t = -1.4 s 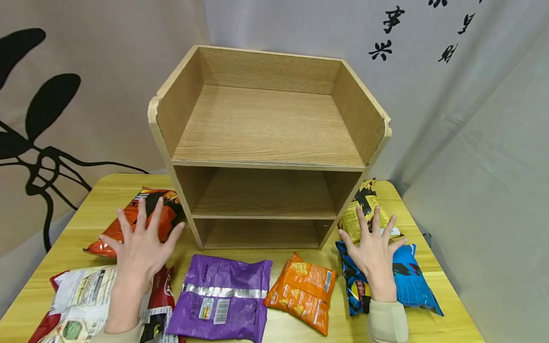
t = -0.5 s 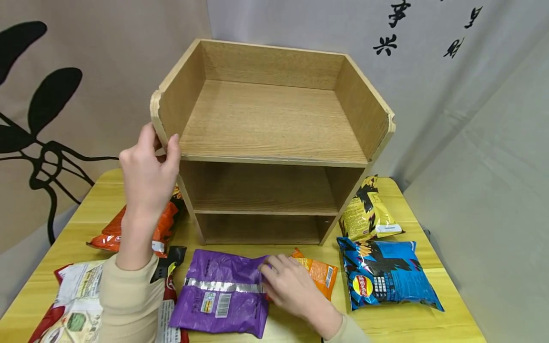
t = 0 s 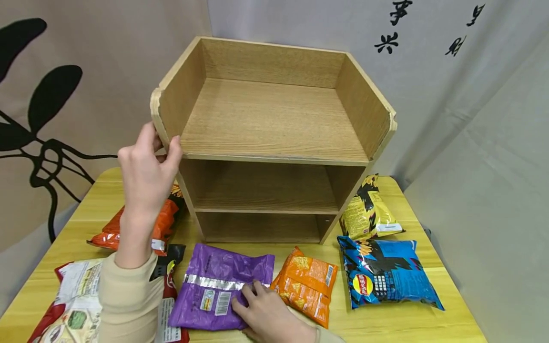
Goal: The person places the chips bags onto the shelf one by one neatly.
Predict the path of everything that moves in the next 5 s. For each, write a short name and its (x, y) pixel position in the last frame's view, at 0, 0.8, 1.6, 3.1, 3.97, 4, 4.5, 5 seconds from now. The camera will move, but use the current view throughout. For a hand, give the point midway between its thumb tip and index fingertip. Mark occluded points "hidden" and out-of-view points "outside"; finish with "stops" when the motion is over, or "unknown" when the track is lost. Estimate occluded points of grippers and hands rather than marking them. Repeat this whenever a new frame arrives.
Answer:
purple Krax chips bag: (223, 287) (222, 272) (233, 272) (242, 256) (269, 137) (269, 138) (267, 137) (252, 132)
right hand: (233, 315) (237, 289) (268, 257) (261, 261) (302, 143) (300, 143) (280, 163) (279, 143)

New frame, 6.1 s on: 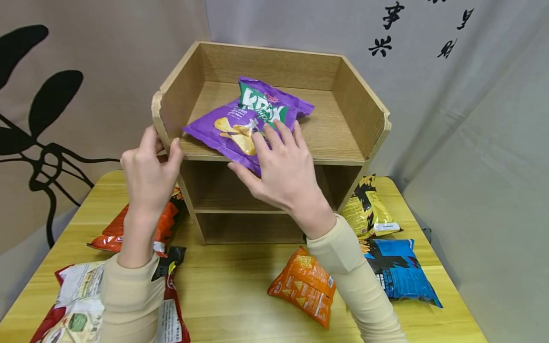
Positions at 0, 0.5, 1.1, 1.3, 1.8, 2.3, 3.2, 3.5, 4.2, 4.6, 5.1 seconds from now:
purple Krax chips bag: (247, 121) (233, 114) (231, 105) stops
small orange corn chips bag: (304, 287) (304, 287) (304, 287) (304, 287) (304, 287) (309, 276) (286, 277) (285, 276) (277, 272) (274, 272) (267, 266)
right hand: (239, 151) (219, 155) (220, 150) (219, 150) (253, 223) (283, 283) (278, 261) (282, 256) (272, 288) (274, 280) (266, 278)

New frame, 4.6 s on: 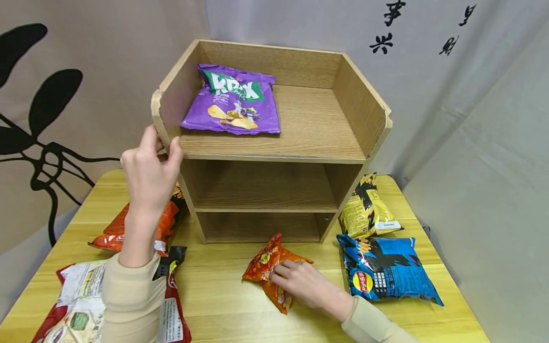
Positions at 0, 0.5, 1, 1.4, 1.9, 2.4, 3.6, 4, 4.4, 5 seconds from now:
small orange corn chips bag: (275, 271) (268, 265) (309, 178) (317, 134) (317, 128) (315, 116) (311, 106) stops
blue Lay's chips bag: (388, 270) (388, 270) (388, 270) (388, 270) (388, 270) (388, 270) (383, 270) (383, 270) (381, 261) (374, 240)
right hand: (274, 278) (267, 277) (309, 192) (321, 143) (303, 147) (301, 141) (372, 236) (376, 245) (381, 247) (379, 240)

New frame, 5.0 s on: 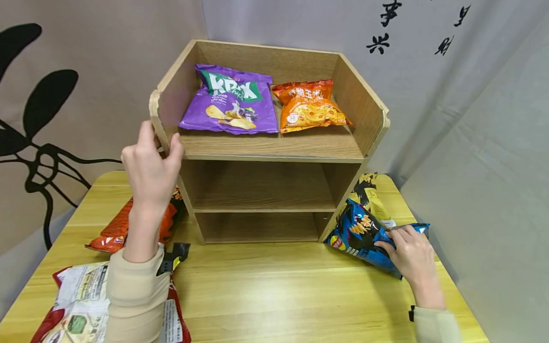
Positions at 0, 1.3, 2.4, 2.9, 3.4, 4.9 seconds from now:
blue Lay's chips bag: (372, 238) (368, 281) (397, 255) (382, 260) (369, 262) (353, 257)
right hand: (377, 239) (375, 264) (405, 244) (376, 254) (361, 274) (360, 248)

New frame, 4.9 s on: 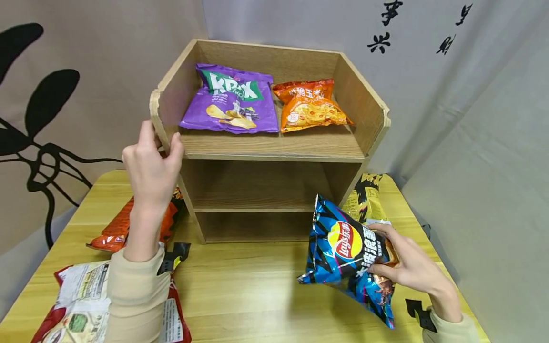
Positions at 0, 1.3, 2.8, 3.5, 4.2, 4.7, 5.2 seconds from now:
blue Lay's chips bag: (353, 257) (281, 208) (252, 195) (234, 184) stops
right hand: (361, 248) (287, 240) (239, 211) (208, 207) (214, 209) (327, 210) (345, 205)

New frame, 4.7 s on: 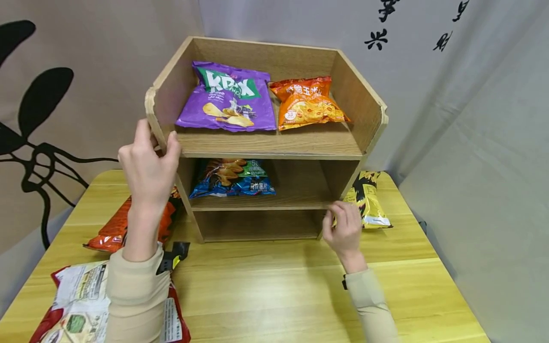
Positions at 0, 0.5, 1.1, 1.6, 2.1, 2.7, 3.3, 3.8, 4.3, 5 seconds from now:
yellow and black chips bag: (364, 201) (364, 199) (366, 201) (360, 203) (359, 208) (355, 225) (356, 222) (358, 220) (376, 234) (392, 255)
right hand: (325, 207) (343, 202) (348, 204) (361, 201) (371, 207) unknown

